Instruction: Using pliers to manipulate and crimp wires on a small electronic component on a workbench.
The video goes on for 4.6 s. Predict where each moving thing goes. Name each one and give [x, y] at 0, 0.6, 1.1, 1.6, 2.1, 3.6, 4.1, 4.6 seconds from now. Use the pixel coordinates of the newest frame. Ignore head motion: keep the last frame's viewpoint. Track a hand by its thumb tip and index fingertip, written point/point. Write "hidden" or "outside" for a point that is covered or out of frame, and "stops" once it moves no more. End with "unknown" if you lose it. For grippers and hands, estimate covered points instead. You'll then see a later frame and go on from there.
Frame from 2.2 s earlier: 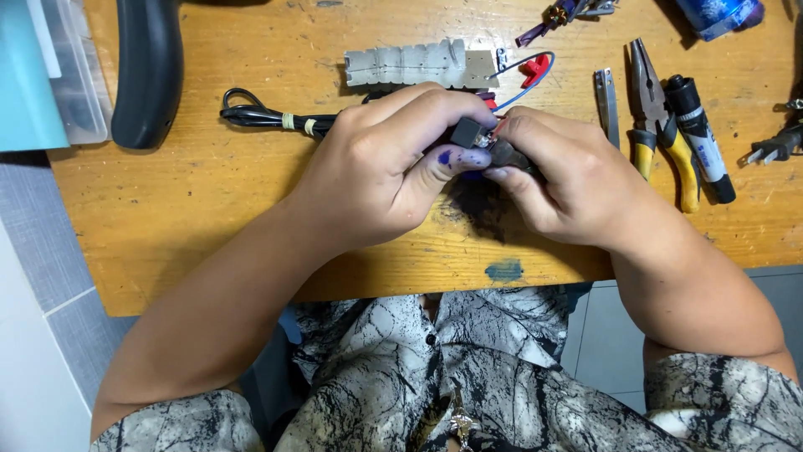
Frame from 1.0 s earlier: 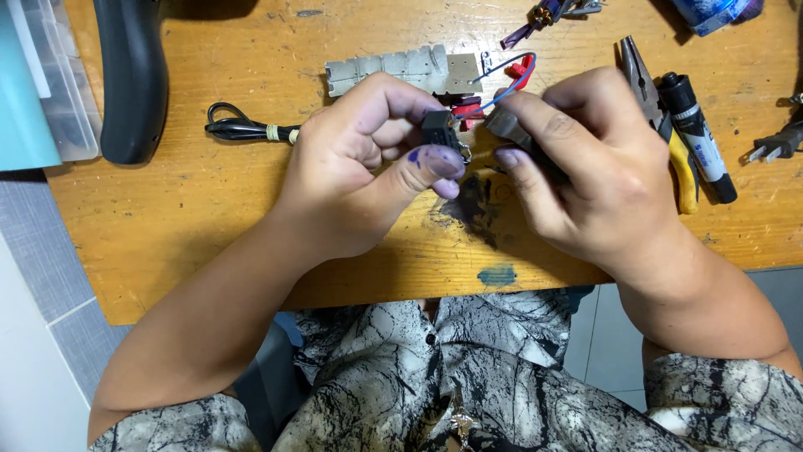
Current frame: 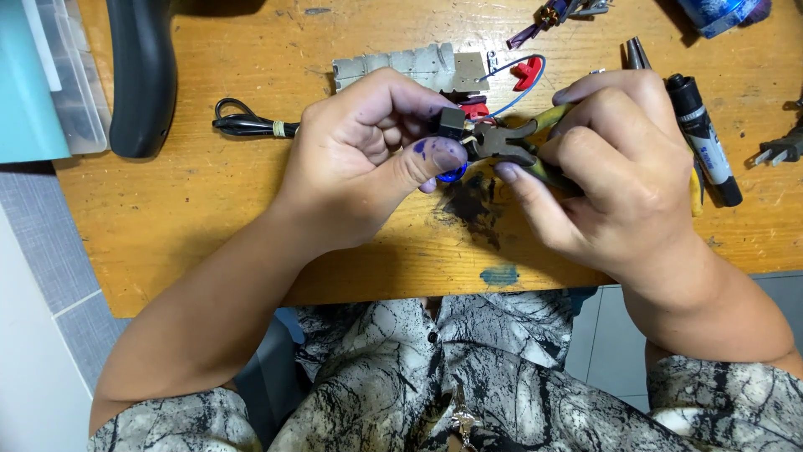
small black switch with red and blue wires: [452, 122] [462, 138] [460, 137] [454, 122] stops
cutting pliers with olive-green handles: [499, 141] [497, 158] [497, 153] [501, 141] [496, 145] [498, 155] stops
left hand: [460, 156]/[452, 124] [464, 166]/[456, 144] [461, 163]/[453, 142] [452, 144]/[458, 115] [458, 152]/[457, 124] [455, 154]/[455, 134] [456, 151]/[454, 128] [462, 154]/[458, 127]
right hand: [505, 159]/[556, 157] [492, 172]/[570, 187] [495, 176]/[562, 183] [511, 167]/[561, 171] [501, 169]/[562, 176] [508, 177]/[564, 188] [519, 171]/[568, 187] [519, 171]/[564, 197]

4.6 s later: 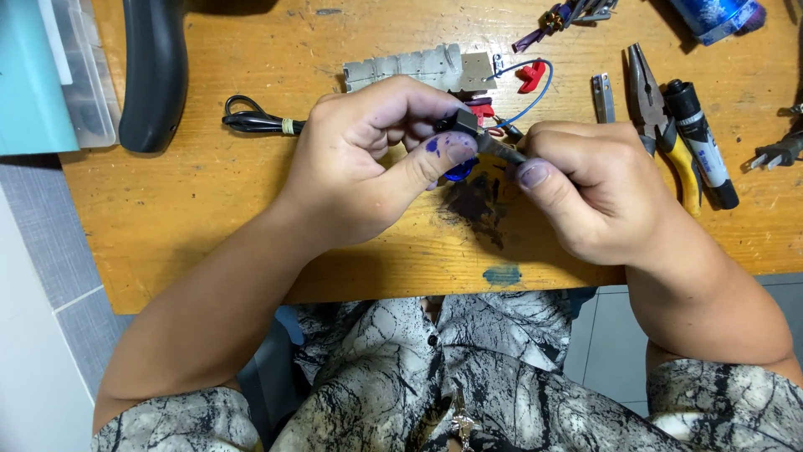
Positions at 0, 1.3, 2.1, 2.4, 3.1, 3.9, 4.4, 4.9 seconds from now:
small black switch with red and blue wires: [463, 122] [461, 124] [465, 129] [464, 149] [441, 110] [459, 133] [463, 133] [458, 128]
cutting pliers with olive-green handles: [499, 148] [497, 151] [500, 147] [512, 138] [504, 139] [488, 164] [488, 164] [493, 155]
left hand: [468, 149]/[465, 122] [468, 149]/[463, 124] [470, 154]/[461, 123] [454, 166]/[455, 131] [428, 112]/[454, 92] [452, 133]/[467, 125] [460, 147]/[463, 132] [458, 146]/[448, 132]
right hand: [523, 166]/[567, 193] [520, 165]/[564, 193] [528, 163]/[567, 206] [549, 148]/[559, 203] [535, 161]/[570, 183] [515, 181]/[560, 195] [504, 181]/[538, 177] [497, 174]/[562, 176]

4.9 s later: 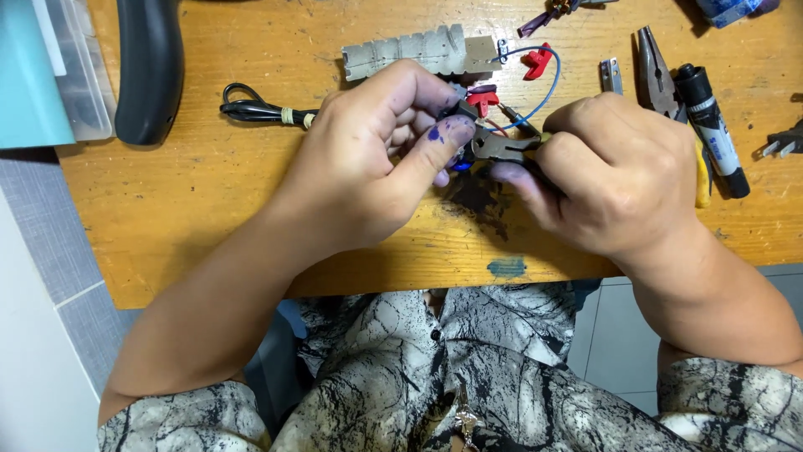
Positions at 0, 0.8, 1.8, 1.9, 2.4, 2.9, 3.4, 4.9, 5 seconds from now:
small black switch with red and blue wires: [463, 117] [441, 85] [457, 108] [456, 106] [454, 108] [451, 107] [450, 122] [470, 152] [479, 135]
cutting pliers with olive-green handles: [498, 146] [528, 144] [505, 134] [503, 133] [499, 137] [506, 129] [504, 141] [517, 168] [521, 158]
left hand: [463, 135]/[452, 121] [440, 111]/[437, 80] [451, 127]/[456, 83] [451, 126]/[456, 82] [453, 129]/[453, 87] [462, 140]/[458, 80] [464, 140]/[464, 105] [482, 174]/[480, 113] [498, 193]/[462, 115]
right hand: [502, 165]/[569, 167] [547, 162]/[591, 194] [536, 156]/[567, 192] [534, 156]/[565, 190] [527, 154]/[558, 190] [523, 149]/[550, 148] [521, 152]/[551, 165] [489, 182]/[536, 175] [493, 170]/[542, 174]

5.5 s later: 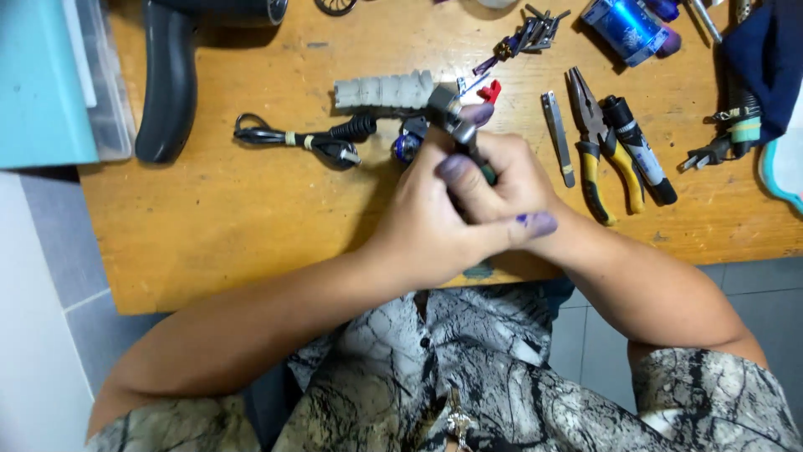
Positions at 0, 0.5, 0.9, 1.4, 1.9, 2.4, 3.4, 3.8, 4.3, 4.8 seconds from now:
small black switch with red and blue wires: [443, 102] [417, 39] [394, 79] [412, 75] [424, 53] [421, 102] [416, 116] stops
cutting pliers with olive-green handles: [463, 132] [438, 87] [421, 115] [434, 108] [448, 92] [458, 136] [477, 118] [467, 116] [461, 113] [458, 120]
gray mica heating element: [391, 92] [380, 91] [382, 69] [381, 62] [380, 52] [394, 43] stops
left hand: [536, 230]/[476, 116] [525, 173]/[455, 81] [445, 138]/[418, 122] [459, 135]/[435, 109] [480, 142]/[459, 121] [432, 104]/[439, 82] [411, 101]/[414, 105] [411, 101]/[411, 107] [416, 107]/[400, 106] [418, 109]/[401, 104]
right hand: [444, 170]/[449, 186] [415, 111]/[417, 144] [395, 135]/[416, 164] [411, 142]/[440, 168] [423, 135]/[431, 161] [451, 171]/[453, 193] [483, 130]/[523, 129] [471, 130]/[514, 124] [463, 123]/[505, 122] [466, 124]/[505, 128]

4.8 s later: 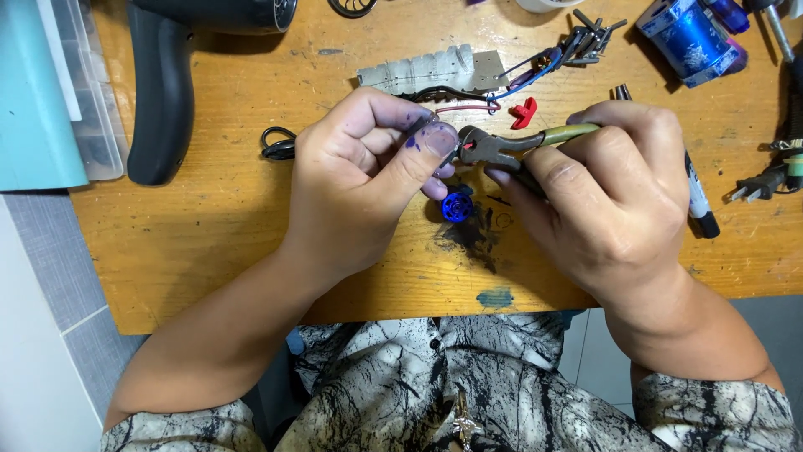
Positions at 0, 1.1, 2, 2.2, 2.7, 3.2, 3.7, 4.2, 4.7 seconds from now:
small black switch with red and blue wires: [443, 146] [434, 139] [442, 144] [424, 123] [393, 85] [405, 95] [436, 109] [452, 128] [450, 144]
cutting pliers with olive-green handles: [491, 148] [495, 160] [509, 160] [570, 152] [566, 99] [561, 52] [500, 138] [495, 146] [493, 152]
gray mica heating element: [425, 72] [425, 72] [425, 72] [435, 83] [447, 69] [403, 45] [401, 47] [403, 48] [409, 54]
left hand: [447, 142]/[427, 131] [454, 155]/[452, 153] [452, 160]/[473, 131] [428, 136]/[457, 116] [378, 95]/[392, 72] [393, 102]/[411, 66] [438, 132]/[443, 78] [457, 143]/[460, 102] [465, 157]/[449, 119]
right hand: [499, 153]/[544, 161] [499, 167]/[542, 150] [511, 178]/[555, 145] [564, 169]/[596, 141] [557, 116]/[598, 92] [555, 85]/[616, 99] [503, 167]/[566, 160] [500, 172]/[558, 164] [500, 164]/[549, 172]

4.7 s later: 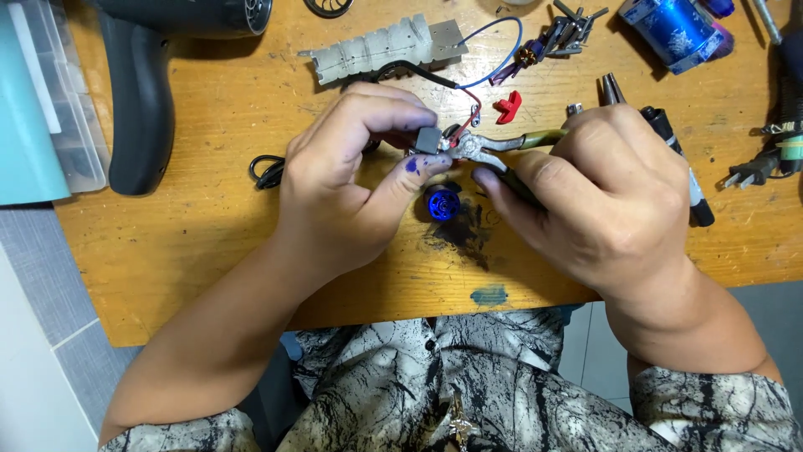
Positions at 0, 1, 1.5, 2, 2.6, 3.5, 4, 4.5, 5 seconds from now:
small black switch with red and blue wires: [429, 141] [424, 176] [425, 182] [420, 173] [428, 154] [434, 164] [429, 182] [425, 180] [422, 173]
cutting pliers with olive-green handles: [476, 147] [477, 163] [474, 175] [474, 160] [477, 147] [482, 157] [482, 171] stops
gray mica heating element: [381, 50] [409, 77] [411, 88] stops
left hand: [445, 154]/[426, 115] [415, 190]/[406, 164] [418, 195]/[410, 161] [422, 175]/[405, 153] [428, 157]/[425, 130] [443, 182]/[444, 131] [423, 191]/[439, 154] [421, 200]/[433, 154] [419, 192]/[430, 150]
right hand: [483, 159]/[532, 165] [479, 174]/[542, 176] [471, 192]/[545, 204] [468, 177]/[535, 177] [476, 159]/[542, 161] [475, 170]/[543, 176] [475, 190]/[539, 191] [477, 197]/[533, 191] [477, 195]/[531, 188]

